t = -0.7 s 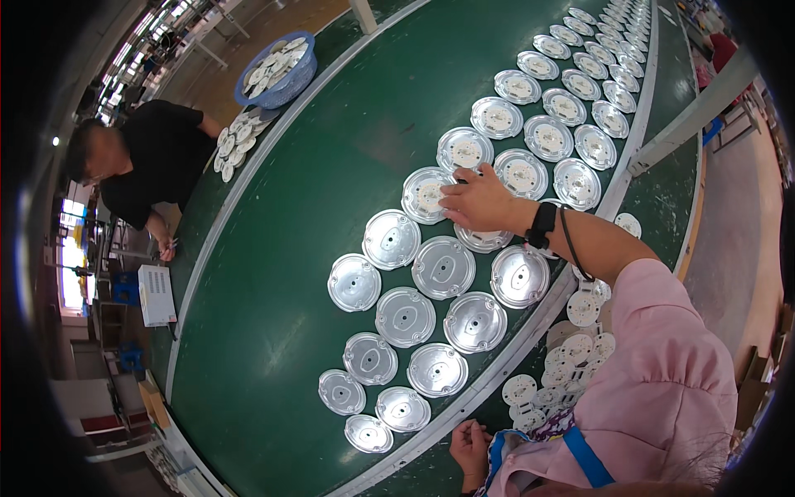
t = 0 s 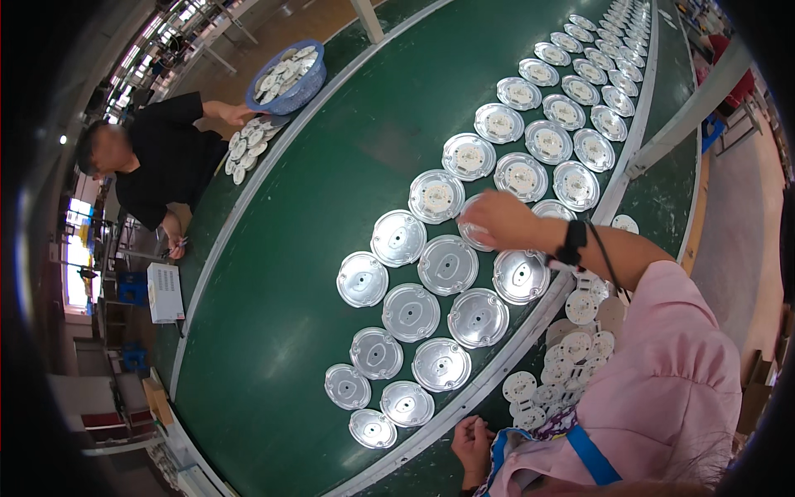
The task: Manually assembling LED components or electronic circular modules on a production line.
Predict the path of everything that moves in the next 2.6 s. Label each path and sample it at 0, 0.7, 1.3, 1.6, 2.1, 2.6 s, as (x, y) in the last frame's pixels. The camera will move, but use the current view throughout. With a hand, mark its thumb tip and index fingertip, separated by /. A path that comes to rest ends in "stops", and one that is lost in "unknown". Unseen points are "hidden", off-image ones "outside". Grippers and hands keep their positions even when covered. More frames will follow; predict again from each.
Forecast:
white round LED board: (519, 388) (505, 376) (486, 405) (493, 420) (509, 419) (517, 270)
white round LED board: (527, 415) (519, 409) (480, 442) (475, 452) (491, 458) (543, 381)
left hand: (480, 419)/(477, 416) (524, 421)/(502, 401) (471, 432)/(479, 422) (468, 440)/(474, 429) (475, 440)/(480, 432) (526, 361)/(513, 349)
right hand: (473, 240)/(466, 225) (538, 391)/(510, 378) (502, 414)/(489, 398) (495, 418)/(488, 408) (521, 407)/(517, 407) (526, 255)/(519, 249)

